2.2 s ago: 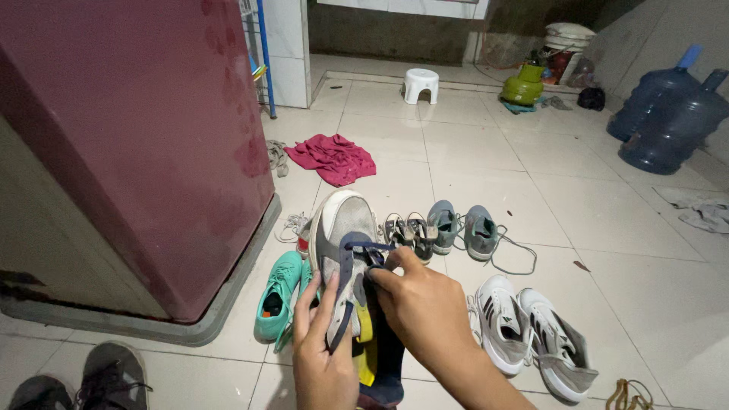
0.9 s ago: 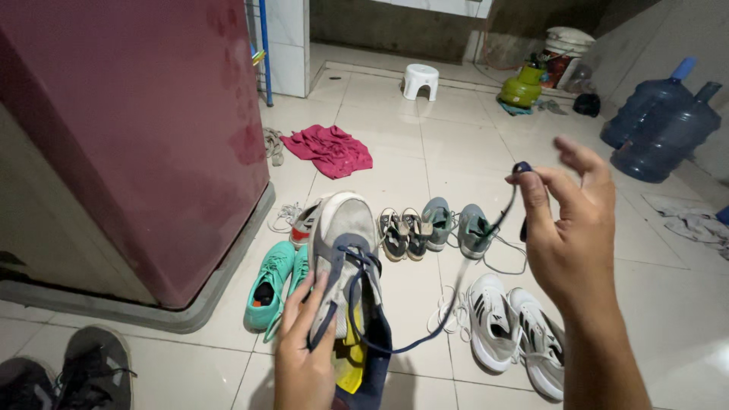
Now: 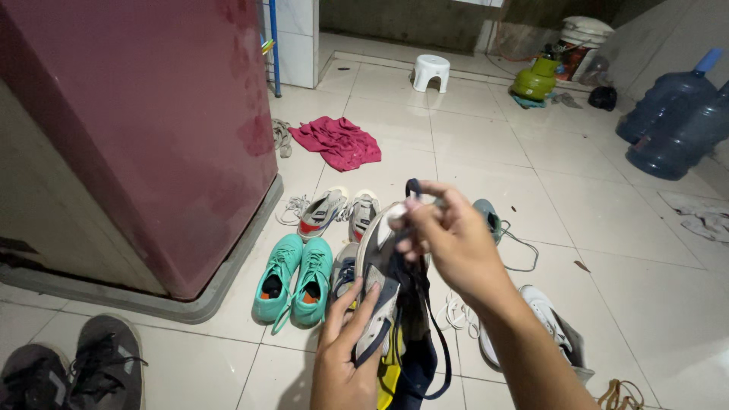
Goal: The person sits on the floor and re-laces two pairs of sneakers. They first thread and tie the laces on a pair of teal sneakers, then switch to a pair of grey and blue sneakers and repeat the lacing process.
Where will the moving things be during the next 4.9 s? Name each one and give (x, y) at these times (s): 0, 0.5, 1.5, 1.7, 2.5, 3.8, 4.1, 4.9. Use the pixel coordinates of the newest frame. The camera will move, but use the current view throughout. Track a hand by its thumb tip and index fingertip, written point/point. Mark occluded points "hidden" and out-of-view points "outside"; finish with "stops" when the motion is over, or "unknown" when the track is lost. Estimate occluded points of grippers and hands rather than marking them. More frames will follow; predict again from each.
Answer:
grey and blue sneaker: (390, 305) (391, 297) (396, 307) (398, 307) (405, 308) (406, 308) (404, 308) (380, 307)
navy shoelace: (421, 285) (414, 274) (435, 271) (436, 269) (439, 273) (427, 272) (416, 273) (391, 280)
left hand: (382, 340)/(377, 287) (383, 342)/(383, 292) (386, 353)/(392, 301) (386, 358)/(391, 302) (392, 360)/(399, 305) (390, 358)/(395, 303) (385, 356)/(389, 299) (351, 327)/(344, 288)
right hand: (413, 205)/(411, 191) (407, 317)/(404, 278) (436, 256)/(451, 212) (440, 256)/(453, 212) (443, 256)/(447, 214) (430, 306)/(406, 284) (425, 304)/(401, 280) (419, 283)/(413, 298)

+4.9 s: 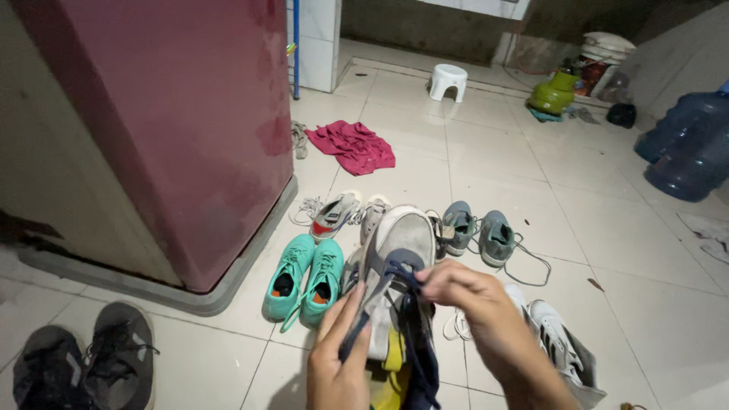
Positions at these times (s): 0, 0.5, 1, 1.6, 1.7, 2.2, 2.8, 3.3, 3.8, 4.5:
grey and blue sneaker: (394, 305) (361, 294) (348, 300) (366, 308) (363, 310) (368, 309) (382, 303) (383, 304) (385, 305) (374, 291)
navy shoelace: (408, 279) (366, 253) (427, 253) (498, 228) (440, 271) (382, 273) (390, 267) (395, 267) (396, 266) (390, 269)
left hand: (366, 324)/(360, 285) (344, 303)/(336, 269) (330, 303)/(327, 275) (347, 324)/(344, 287) (344, 317)/(340, 286) (337, 311)/(339, 285) (346, 316)/(349, 285) (352, 321)/(353, 286) (360, 322)/(357, 286) (374, 332)/(357, 287)
right hand: (435, 283)/(428, 298) (396, 277)/(400, 264) (537, 235)/(519, 232) (621, 182)/(599, 190) (533, 191)/(505, 183) (416, 302)/(397, 295) (411, 300)/(400, 270) (418, 283)/(425, 251) (419, 280)/(426, 247) (402, 313)/(401, 288)

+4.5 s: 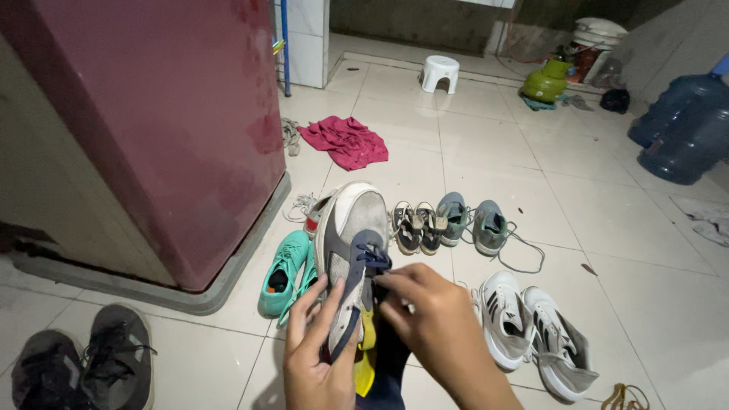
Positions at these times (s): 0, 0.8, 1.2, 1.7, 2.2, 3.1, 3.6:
grey and blue sneaker: (358, 285) (340, 286) (339, 277) (347, 280) (345, 284) (317, 284) (372, 316)
navy shoelace: (374, 262) (354, 258) (352, 284) (335, 284) (341, 291) (353, 253) (348, 317)
left hand: (359, 325)/(341, 281) (338, 317)/(326, 271) (339, 311)/(329, 274) (330, 303)/(322, 269) (329, 319)/(313, 263) (303, 307)/(297, 270) (356, 338)/(346, 267)
right hand: (386, 305)/(385, 281) (362, 300)/(367, 275) (300, 354)/(294, 344) (382, 263)/(375, 238) (370, 248)/(363, 252) (557, 161)/(545, 163) (389, 209)/(372, 209)

